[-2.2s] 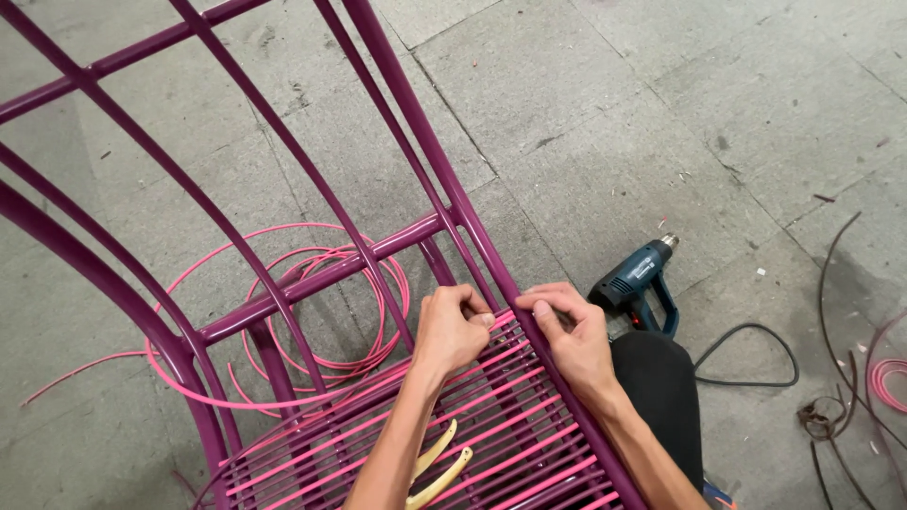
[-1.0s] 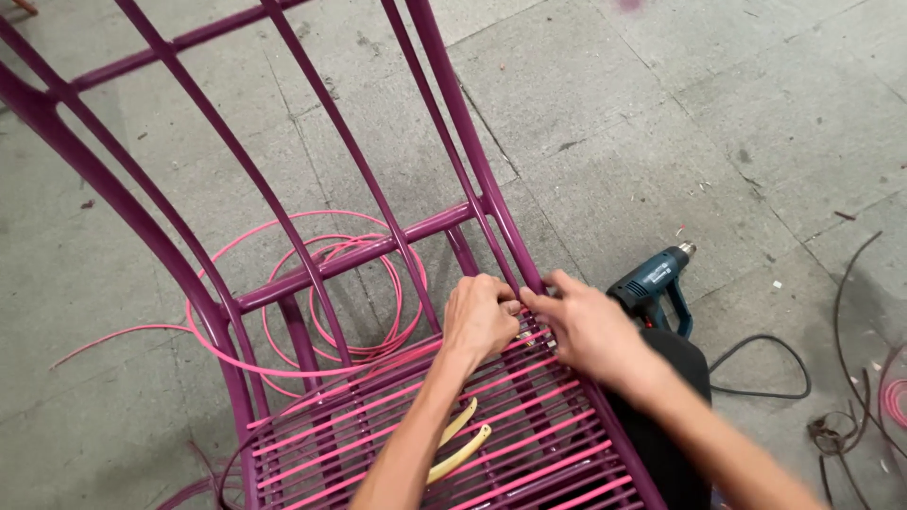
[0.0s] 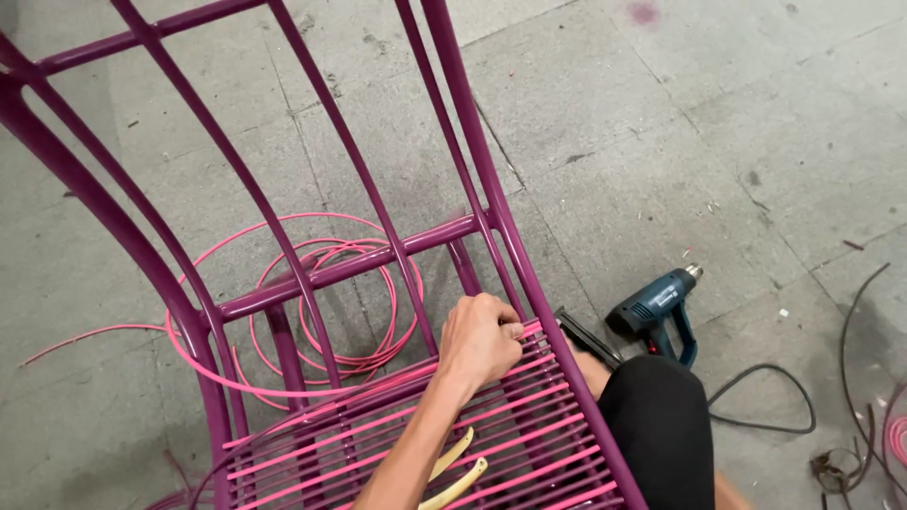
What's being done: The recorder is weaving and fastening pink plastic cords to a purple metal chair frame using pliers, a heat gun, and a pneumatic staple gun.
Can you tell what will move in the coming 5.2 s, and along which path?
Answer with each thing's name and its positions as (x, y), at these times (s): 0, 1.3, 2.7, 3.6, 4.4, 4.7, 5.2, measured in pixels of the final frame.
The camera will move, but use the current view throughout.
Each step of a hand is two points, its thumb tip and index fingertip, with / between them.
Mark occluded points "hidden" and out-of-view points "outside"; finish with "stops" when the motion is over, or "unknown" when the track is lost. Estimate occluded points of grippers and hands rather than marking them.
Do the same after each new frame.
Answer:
pneumatic staple gun: (584, 337) (586, 364) (584, 358) (604, 367) (556, 498) outside outside
coiled pink plastic cord: (323, 326) (303, 317) (308, 318) (312, 319) (320, 327) (314, 334) (324, 337)
left hand: (517, 327)/(518, 324) (517, 320)/(521, 313) (517, 325)/(523, 317) (517, 325)/(523, 319) (514, 326)/(519, 323) (526, 352)/(515, 334) (497, 341)/(492, 339)
right hand: (571, 355)/(572, 339) (603, 310)/(618, 398) (595, 313)/(618, 391) (614, 307)/(627, 404) outside/(555, 492) (606, 328)/(592, 329) (553, 292)/(528, 324)

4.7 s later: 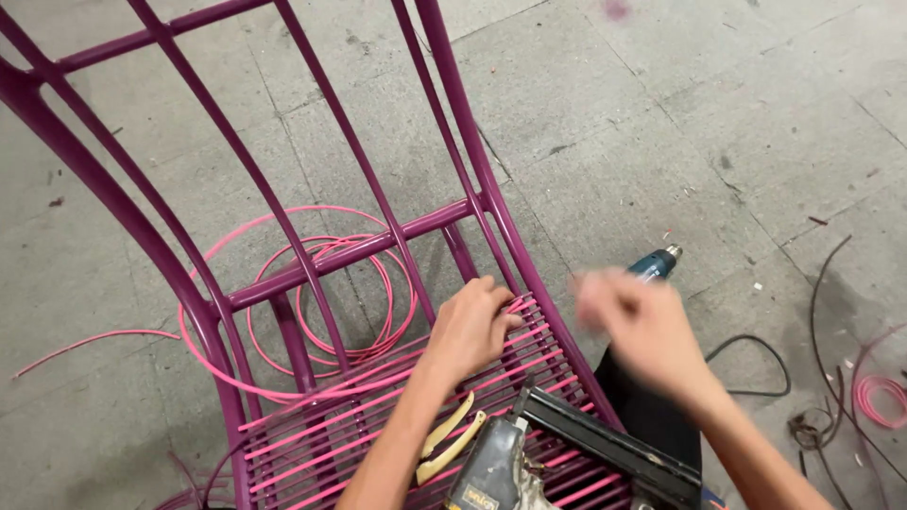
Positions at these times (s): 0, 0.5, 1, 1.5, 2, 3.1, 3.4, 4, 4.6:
purple metal chair frame: (390, 315) (393, 313) (393, 314) (391, 318) (382, 315) (382, 315) (382, 315) (370, 306) (375, 304)
coiled pink plastic cord: (323, 315) (333, 316) (333, 317) (330, 319) (324, 321) (315, 306) (316, 302) (304, 306) (310, 307)
left hand: (520, 320)/(509, 305) (493, 312)/(488, 311) (506, 305)/(499, 305) (493, 314)/(497, 308) (508, 314)/(494, 313) (434, 330)/(432, 326) (306, 411)/(267, 401) (275, 459)/(289, 456) (261, 450)/(214, 443)
right hand: (591, 291)/(578, 296) (542, 267)/(520, 299) (540, 268)/(517, 302) (527, 291)/(520, 305) (505, 304)/(503, 295) (461, 315)/(458, 310) (464, 310)/(462, 309) (463, 306)/(459, 304) (468, 304)/(464, 299)

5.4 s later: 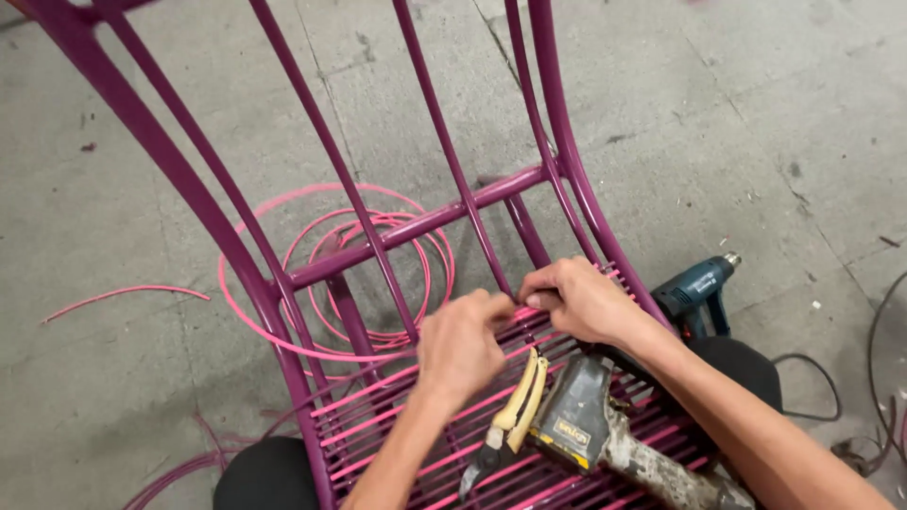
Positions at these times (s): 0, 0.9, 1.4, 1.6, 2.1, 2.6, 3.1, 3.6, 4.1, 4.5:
pneumatic staple gun: (616, 436) (616, 436) (616, 436) (616, 436) (616, 436) (616, 436) (632, 397) (652, 350) (603, 324) (599, 325)
right hand: (534, 302)/(521, 296) (537, 305)/(524, 299) (540, 306)/(533, 302) (544, 301)/(531, 297) (537, 299)/(530, 287) (557, 315)/(520, 297) (598, 490)/(607, 365) (612, 359)/(646, 371) (561, 319)/(600, 360) (558, 322)/(599, 360)

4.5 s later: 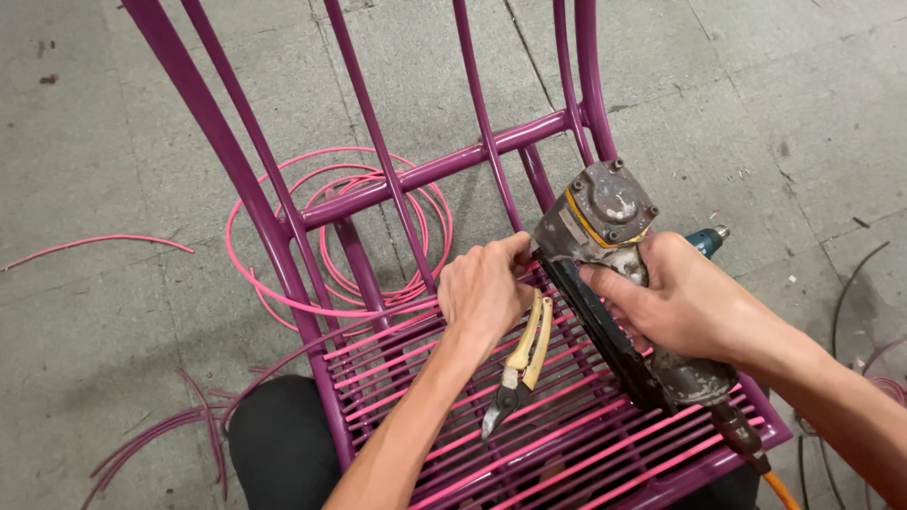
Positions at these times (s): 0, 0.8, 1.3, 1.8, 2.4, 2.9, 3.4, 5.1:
pneumatic staple gun: (624, 276) (622, 277) (624, 275) (630, 275) (657, 405) (857, 348) hidden hidden
yellow-handled cutting pliers: (522, 363) (522, 363) (522, 363) (522, 363) (522, 363) (522, 363) (522, 363) (545, 342)
coiled pink plastic cord: (357, 244) (358, 244) (360, 244) (361, 244) (371, 253) (381, 258) (387, 251) (371, 245)
left hand: (520, 287)/(522, 259) (521, 286)/(520, 262) (521, 286)/(522, 260) (524, 288)/(521, 261) (526, 274)/(522, 268) (524, 280)/(522, 274) (526, 273)/(519, 271) (567, 387)/(530, 336)
right hand: (580, 275)/(618, 312) (578, 275)/(623, 317) (580, 271)/(595, 290) (593, 272)/(587, 259) (646, 463)/(655, 358) (831, 371)/(843, 340) (641, 265)/(628, 265) (527, 259)/(531, 253)

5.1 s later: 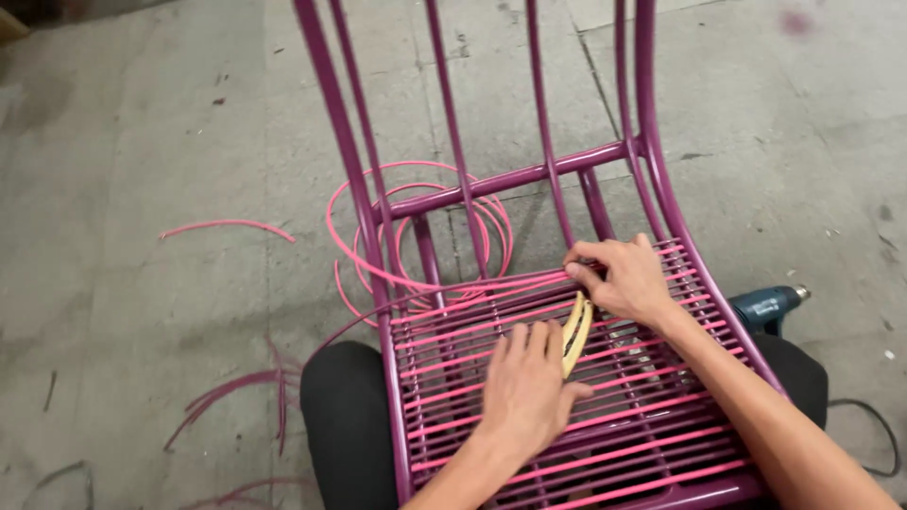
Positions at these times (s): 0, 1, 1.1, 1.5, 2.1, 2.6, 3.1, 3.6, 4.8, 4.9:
coiled pink plastic cord: (428, 244) (425, 246) (425, 243) (426, 240) (409, 253) (371, 272) (425, 246) (410, 251) (394, 229) (397, 228)
right hand: (566, 271)/(571, 267) (566, 266)/(570, 260) (565, 265)/(570, 261) (567, 264)/(572, 260) (563, 263)/(567, 260) (563, 262)/(565, 260) (567, 261)/(570, 258) (567, 268)/(569, 265) (492, 271)/(495, 268) (494, 270)/(495, 267)

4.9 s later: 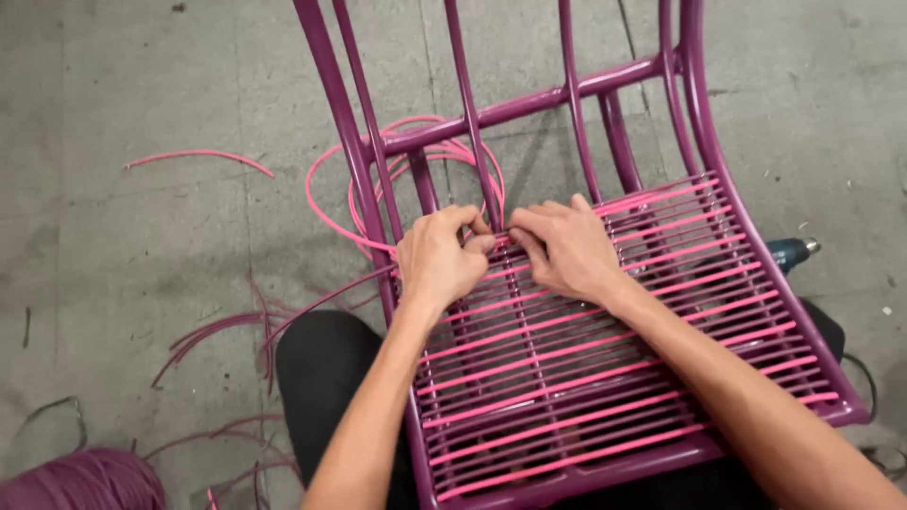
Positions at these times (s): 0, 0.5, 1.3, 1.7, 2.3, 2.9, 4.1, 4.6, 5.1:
coiled pink plastic cord: (408, 187) (392, 188) (384, 189) (380, 185) (387, 180) (397, 176) (407, 171) (394, 185) (387, 193)
left hand: (490, 245)/(485, 235) (480, 245)/(482, 236) (477, 246)/(476, 239) (467, 244)/(477, 231) (466, 239)/(478, 229) (459, 244)/(479, 234) (473, 239)/(490, 230) (477, 249)/(490, 236) (484, 253)/(490, 232)
right hand: (513, 235)/(515, 232) (510, 234)/(507, 229) (510, 234)/(505, 234) (504, 231)/(502, 231) (508, 232)/(499, 225) (497, 263)/(496, 205) unknown

